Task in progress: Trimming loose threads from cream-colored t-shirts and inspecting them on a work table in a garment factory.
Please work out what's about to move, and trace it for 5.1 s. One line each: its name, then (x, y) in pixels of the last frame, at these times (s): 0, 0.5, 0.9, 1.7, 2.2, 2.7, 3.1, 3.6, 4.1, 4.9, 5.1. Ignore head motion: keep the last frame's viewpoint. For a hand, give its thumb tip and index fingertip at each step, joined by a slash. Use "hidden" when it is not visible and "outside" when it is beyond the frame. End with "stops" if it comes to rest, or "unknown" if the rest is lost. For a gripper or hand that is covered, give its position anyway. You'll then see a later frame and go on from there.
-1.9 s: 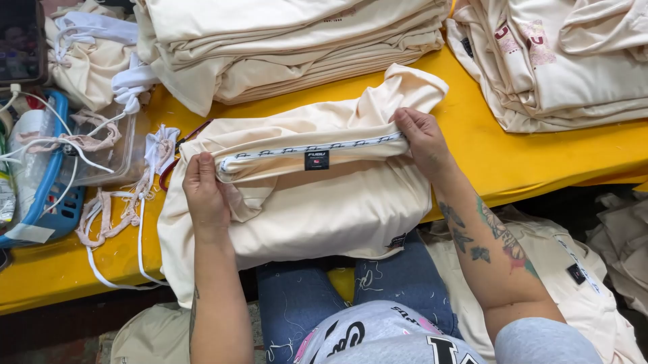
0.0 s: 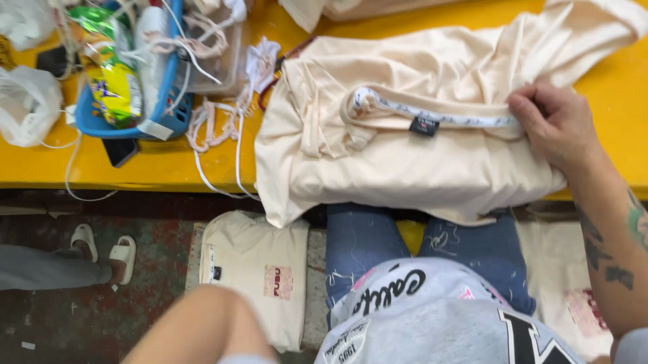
cream t-shirt: (415, 131) (420, 131) (400, 129) (396, 132) (396, 130) (391, 128) (393, 128) (391, 130) (395, 130) (407, 132) (405, 131)
small thread snips with black blades: hidden hidden (285, 6) (481, 94) (502, 131) (499, 136) (490, 131) (510, 118) (513, 114) (372, 82) (386, 103)
right hand: (513, 100)/(513, 107) (512, 105)/(504, 98) (502, 111)/(497, 94) (502, 117)/(497, 100) (500, 116)/(493, 101) (497, 120)/(491, 102) (497, 119)/(491, 100) (519, 101)/(521, 74) (527, 96)/(527, 70) (509, 119)/(506, 100) (488, 137)/(485, 119)

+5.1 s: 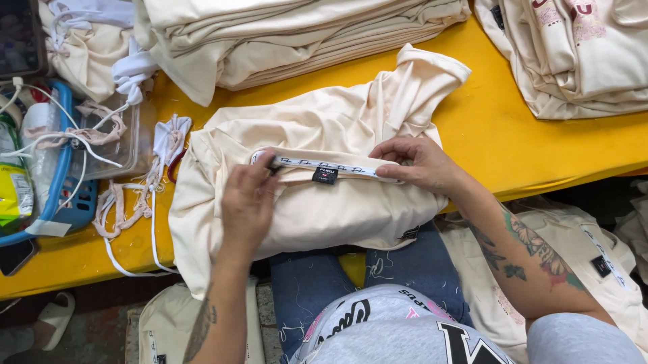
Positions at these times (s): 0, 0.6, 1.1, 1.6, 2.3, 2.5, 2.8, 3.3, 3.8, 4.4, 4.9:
cream t-shirt: (316, 177) (307, 176) (307, 174) (307, 176) (306, 176) (307, 175) (307, 175) (320, 175) (339, 190) (295, 86) (297, 83)
small thread snips with black blades: (270, 167) (362, 171) (368, 166) (372, 164) (371, 164) (372, 163) (369, 165) (152, 175) (149, 159) stops
left hand: (277, 178)/(271, 152) (356, 181)/(359, 158) (358, 174)/(363, 154) (361, 175)/(364, 153) (359, 174)/(362, 151) (360, 174)/(363, 153) (358, 175)/(361, 152) (177, 180)/(149, 160) (209, 217)/(214, 209) (174, 107)/(156, 74) (176, 165)/(171, 160)
right hand: (377, 173)/(372, 158) (373, 155)/(365, 158) (372, 156)/(366, 159) (373, 152)/(367, 157) (374, 152)/(369, 158) (373, 154)/(368, 159) (373, 154)/(368, 160) (411, 162)/(435, 128) (473, 139)/(453, 116) (493, 79)/(507, 16) (452, 90)/(455, 79)

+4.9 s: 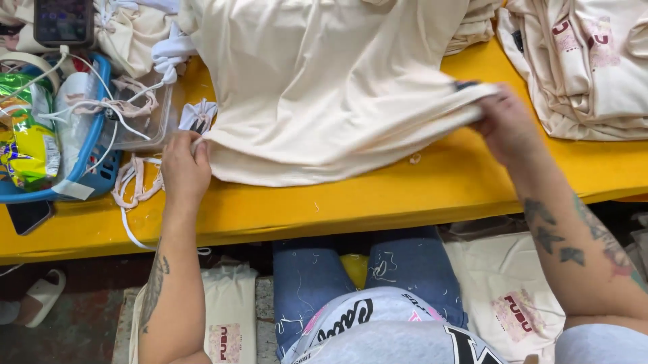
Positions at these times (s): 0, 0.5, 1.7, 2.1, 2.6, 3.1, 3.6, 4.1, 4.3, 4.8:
cream t-shirt: (329, 81) (352, 91) (342, 63) (333, 39) (339, 41) (336, 39) (338, 35) (350, 37) (349, 42) (345, 42)
red-handled scissors: (214, 145) (214, 145) (214, 145) (214, 145) (214, 145) (214, 145) (214, 145) (214, 145) (219, 138) (226, 120)
left hand: (203, 146)/(199, 141) (223, 170)/(224, 162) (191, 138)/(185, 128) (180, 138)/(181, 126) (159, 140)/(174, 124) (162, 135)/(181, 115) (159, 139)/(184, 113) (232, 135)/(230, 125) (223, 155)/(209, 143) (250, 135)/(237, 127)
right hand: (476, 102)/(479, 93) (508, 127)/(513, 122) (550, 57)/(560, 47) (517, 40)/(493, 36) (521, 42)/(514, 45) (510, 46)/(514, 34) (295, 102)/(293, 108) (335, 64)/(335, 60) (328, 75)/(326, 70) (301, 92)/(298, 78)

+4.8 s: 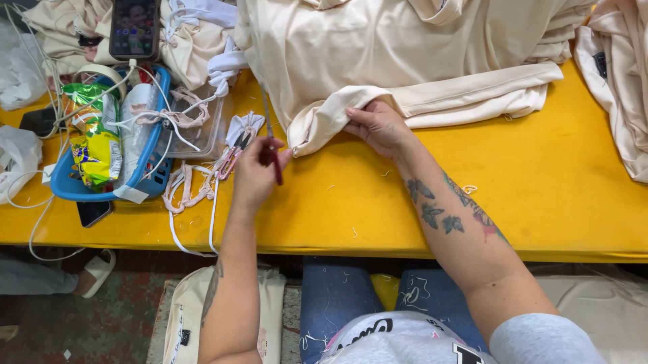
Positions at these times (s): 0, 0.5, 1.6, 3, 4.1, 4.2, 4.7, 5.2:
red-handled scissors: (271, 144) (307, 119) (313, 131) (314, 129) (315, 123) (315, 123) (312, 124) (309, 120)
left hand: (292, 154)/(280, 145) (310, 133)/(303, 123) (302, 157)/(302, 131) (302, 154)/(304, 136) (303, 150)/(304, 124) (300, 150)/(303, 125) (294, 148)/(300, 129) (294, 146)/(296, 120)
right hand: (346, 111)/(343, 96) (346, 108)/(355, 77) (341, 109)/(343, 95) (341, 105)/(344, 97) (338, 111)/(340, 95) (338, 112)/(341, 95) (338, 114)/(341, 96) (354, 92)/(356, 85)

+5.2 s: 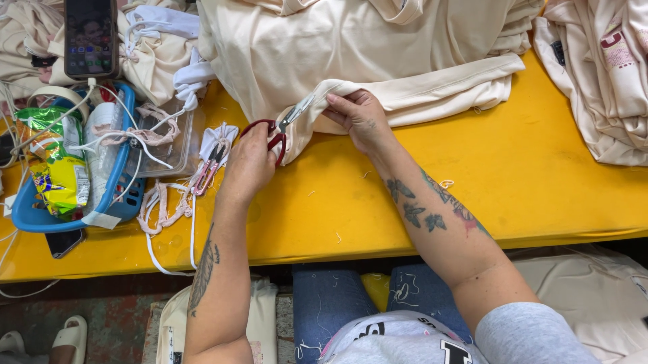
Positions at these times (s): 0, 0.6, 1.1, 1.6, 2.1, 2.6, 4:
cream t-shirt: (356, 59) (355, 59) (356, 58) (353, 57) (333, 59) (325, 51) (386, 95)
red-handled scissors: (280, 127) (287, 123) (287, 125) (281, 113) (236, 115) (203, 127) (232, 181)
left hand: (268, 154)/(269, 128) (271, 150)/(273, 119) (272, 154)/(274, 128) (289, 128)/(278, 114) (243, 131)/(233, 119) (217, 146)/(204, 132) (232, 186)/(227, 177)
right hand: (325, 96)/(326, 88) (317, 110)/(317, 96) (315, 111)/(314, 96) (299, 122)/(299, 116) (397, 53)/(401, 52) (476, 35)/(460, 26) (621, 142)/(616, 139)

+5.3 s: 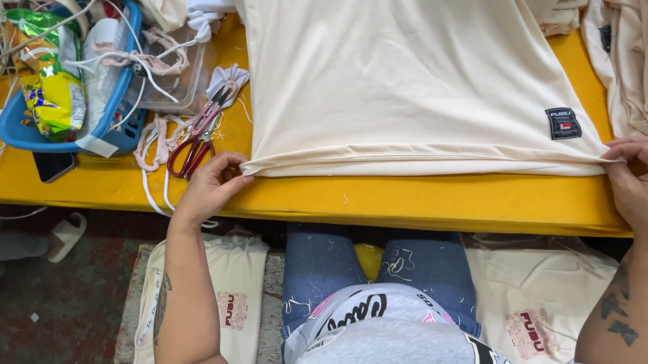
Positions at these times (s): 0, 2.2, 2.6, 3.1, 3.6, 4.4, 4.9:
cream t-shirt: (400, 86) (401, 155) (394, 142) (391, 150) (380, 146) (385, 142) (386, 146)
red-handled scissors: (197, 147) (197, 147) (197, 147) (197, 147) (197, 147) (197, 147) (218, 136)
left hand: (250, 178)/(248, 167) (209, 207)/(210, 210) (256, 198)/(256, 193) (391, 182)/(400, 166) (410, 144)/(410, 138) (324, 117)/(325, 109) (218, 150)/(203, 147)
right hand: (608, 151)/(608, 155) (621, 200)/(601, 184) (562, 71)/(582, 63) (433, 170)/(442, 149) (517, 92)/(499, 92) (479, 116)/(481, 99) (474, 123)/(476, 105)

